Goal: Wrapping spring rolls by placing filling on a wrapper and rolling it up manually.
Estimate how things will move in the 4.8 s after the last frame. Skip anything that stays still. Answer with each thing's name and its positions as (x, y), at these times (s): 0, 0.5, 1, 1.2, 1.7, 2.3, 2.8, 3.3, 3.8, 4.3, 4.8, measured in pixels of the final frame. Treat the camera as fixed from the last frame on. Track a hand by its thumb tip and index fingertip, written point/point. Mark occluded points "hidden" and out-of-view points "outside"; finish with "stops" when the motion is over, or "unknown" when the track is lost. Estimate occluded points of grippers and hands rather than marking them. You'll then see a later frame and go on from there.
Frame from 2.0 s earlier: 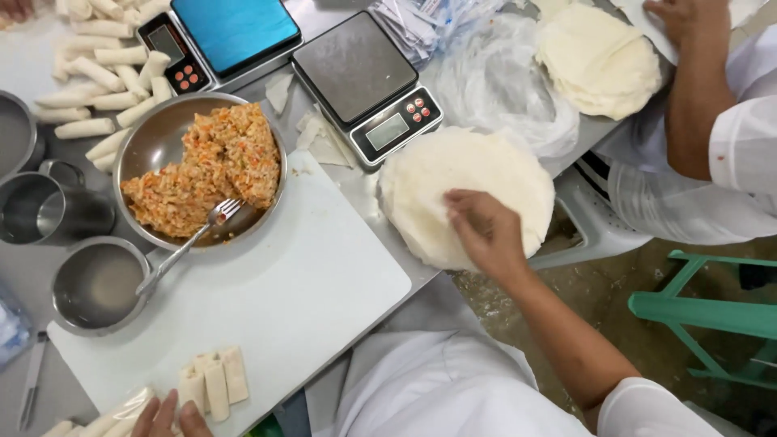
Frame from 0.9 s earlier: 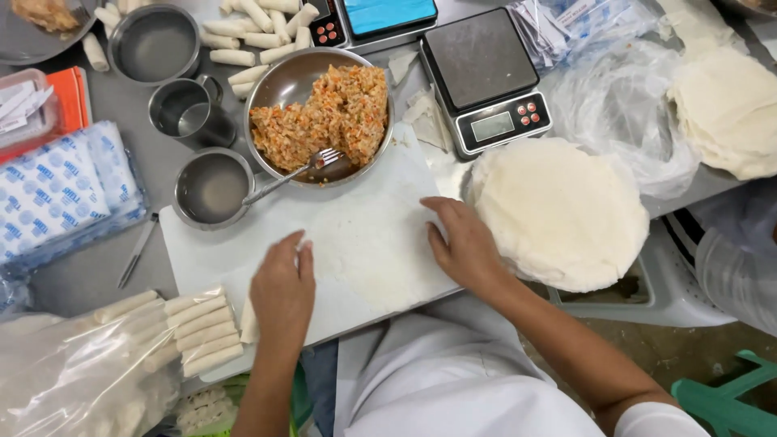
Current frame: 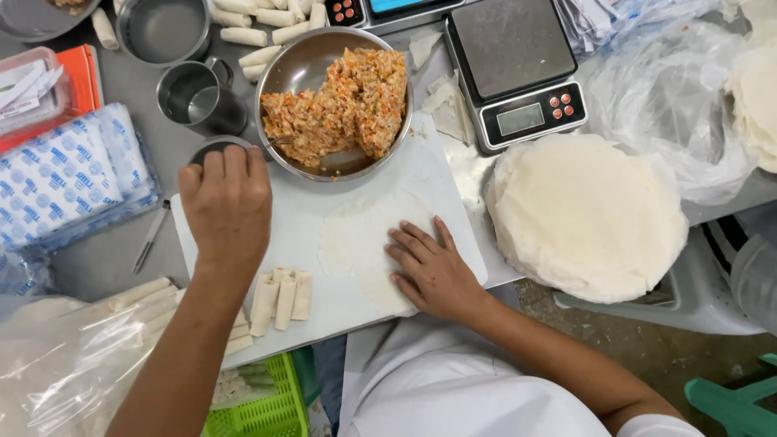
metal fork: (272, 144) (270, 157) (295, 162) (307, 191) (348, 296) (296, 169) (308, 168) (357, 287) (320, 166) (309, 177) (309, 177)
left hand: (245, 156)/(251, 158) (254, 174)/(264, 163) (277, 181)/(290, 168) (287, 216)/(302, 200) (321, 318)/(344, 299) (274, 190)/(286, 180) (289, 186)/(303, 177) (330, 297)/(346, 293) (313, 184)/(318, 175) (365, 279)/(360, 270) (372, 265)/(372, 257)
right hand: (393, 277)/(386, 249) (393, 277)/(387, 250) (390, 278)/(383, 247) (403, 280)/(397, 246) (414, 296)/(414, 256) (402, 299)/(404, 258) (403, 298)/(403, 256) (411, 296)/(413, 250) (437, 294)/(427, 283) (417, 243)/(411, 243) (393, 256)/(390, 256)

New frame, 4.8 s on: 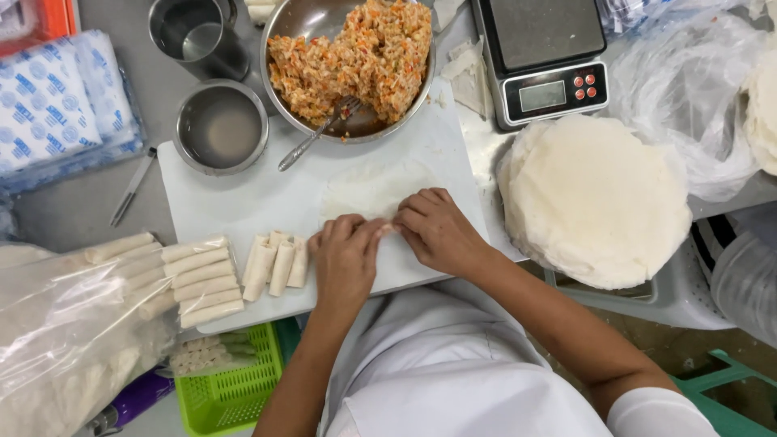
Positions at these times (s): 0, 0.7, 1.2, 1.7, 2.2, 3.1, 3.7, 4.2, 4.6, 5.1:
thin white spring roll wrapper: (381, 206) (400, 203) (387, 203) (389, 212) (393, 216) (389, 215) (386, 214) (386, 204) (392, 208) (411, 221)
left hand: (377, 235)/(377, 227) (374, 233)/(384, 222) (374, 235)/(383, 223) (276, 163)/(296, 150) (331, 215)/(359, 186) (382, 248)/(382, 239) (381, 234)/(388, 227) (389, 216)/(391, 210) (395, 221)/(396, 215) (407, 229)/(407, 222)
right hand: (400, 227)/(398, 227) (447, 222)/(434, 211) (397, 238)/(388, 228) (400, 238)/(386, 226) (398, 254)/(392, 247) (415, 248)/(406, 238) (404, 230)/(399, 227) (401, 212)/(400, 209) (410, 209)/(407, 210) (420, 216)/(417, 218)

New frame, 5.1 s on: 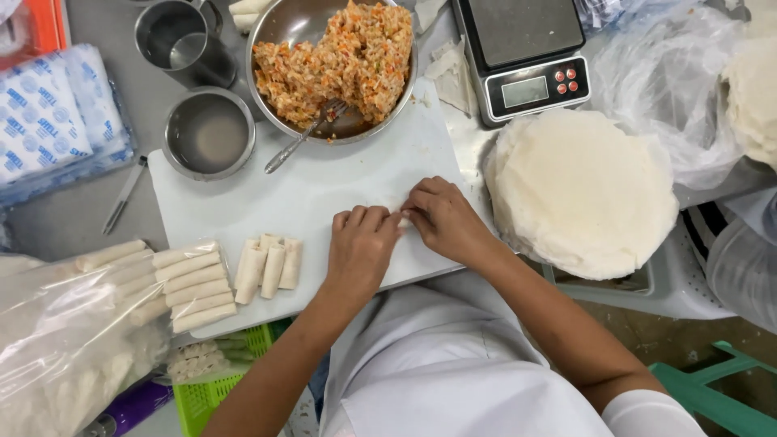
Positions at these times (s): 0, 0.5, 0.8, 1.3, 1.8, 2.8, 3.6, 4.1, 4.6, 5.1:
thin white spring roll wrapper: (398, 215) (396, 207) (390, 201) (396, 214) (396, 231) (395, 226) (292, 182) (229, 259) (230, 264) (229, 270)
left hand: (397, 224)/(396, 217) (390, 211)/(390, 205) (387, 194)/(385, 192) (389, 231)/(386, 206) (386, 250)/(388, 232) (388, 234)/(388, 223) (289, 193)/(284, 177) (233, 261)/(214, 250) (241, 254)/(230, 240) (352, 248)/(352, 238)
right hand: (409, 211)/(406, 212) (410, 204)/(406, 204) (408, 201)/(400, 200) (410, 219)/(401, 206) (413, 241)/(405, 234) (408, 223)/(399, 221) (400, 258)/(388, 248) (410, 265)/(399, 257) (541, 211)/(541, 204) (554, 192)/(554, 192)

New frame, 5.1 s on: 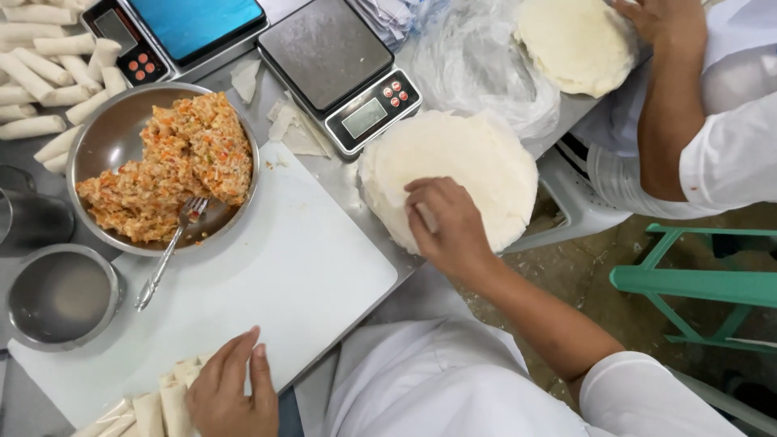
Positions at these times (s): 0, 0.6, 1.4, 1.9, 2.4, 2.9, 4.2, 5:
metal fork: (170, 251) (170, 251) (172, 244) (172, 221) (197, 236) (274, 341) (264, 333) (164, 252)
thin white spring roll wrapper: (450, 182) (317, 295) (279, 291) stops
left hand: (258, 342)/(254, 331) (280, 327)/(267, 285) (150, 274)/(147, 268) (148, 232)/(156, 228) (180, 260)/(191, 240) (249, 375)/(265, 356) (242, 365)/(252, 346) (259, 318)/(258, 315)
right hand: (411, 206)/(410, 207) (365, 287)/(371, 229) (296, 299)/(282, 288) (298, 324)/(275, 308) (298, 323)/(274, 306) (336, 308)/(323, 269) (322, 326)/(308, 282) (339, 314)/(341, 312)

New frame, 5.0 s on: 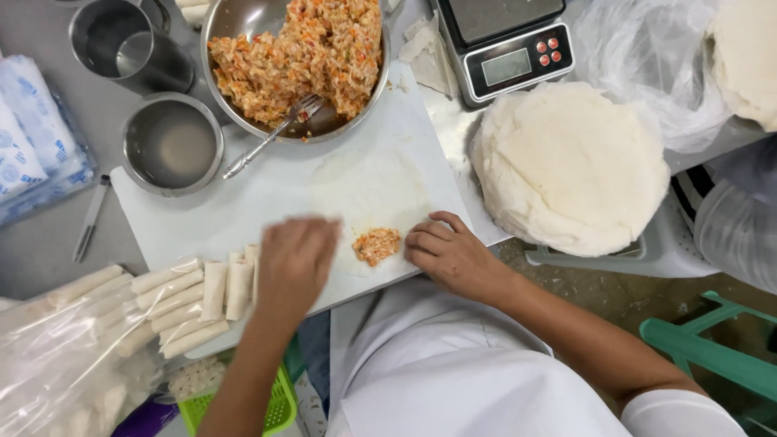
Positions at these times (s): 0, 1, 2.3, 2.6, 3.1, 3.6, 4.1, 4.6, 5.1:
metal fork: (272, 137) (272, 137) (263, 129) (313, 148) stops
thin white spring roll wrapper: (368, 212) (351, 202) (363, 207) (362, 209) (366, 209) (366, 207) (363, 218) (357, 210) (356, 206)
left hand: (338, 233)/(337, 230) (315, 233)/(318, 230) (190, 176)/(202, 159) (185, 192)/(209, 159) (327, 223)/(347, 186) (336, 191)/(359, 160) (318, 218)/(347, 194) (352, 228)/(352, 219) (351, 212)/(354, 207)
right hand: (410, 258)/(410, 257) (359, 217)/(357, 218) (382, 239)/(366, 228) (376, 261)/(367, 239) (373, 264)/(364, 237) (372, 265)/(364, 241) (385, 253)/(374, 223) (378, 217)/(377, 218) (370, 209)/(369, 210)

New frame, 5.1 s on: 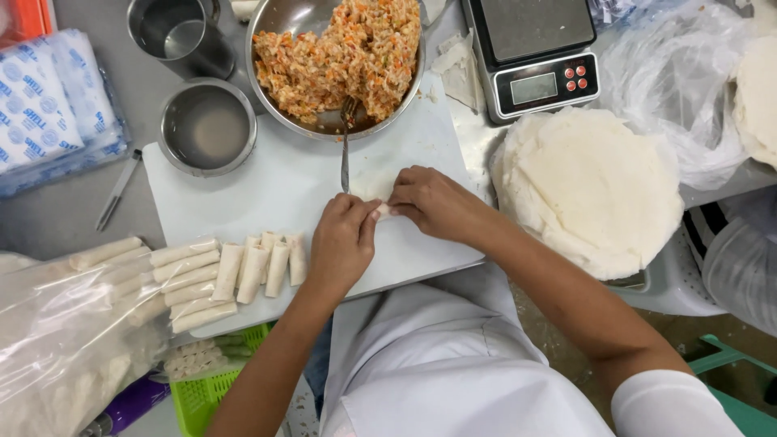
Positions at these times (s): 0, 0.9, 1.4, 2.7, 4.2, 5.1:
thin white spring roll wrapper: (380, 204) (378, 190) (374, 182) (395, 226) hidden (260, 275)
thin white spring roll wrapper: hidden hidden hidden hidden (606, 183) (461, 250)
left hand: (375, 209)/(377, 205) (372, 186)/(374, 184) (369, 168)/(367, 173) (386, 234)/(384, 222) (314, 254)/(308, 238) (435, 243)/(435, 216)
right hand: (394, 208)/(392, 209) (388, 186)/(386, 188) (387, 184)/(385, 181) (415, 234)/(407, 227) (561, 181)/(560, 178) (516, 232)/(495, 205)

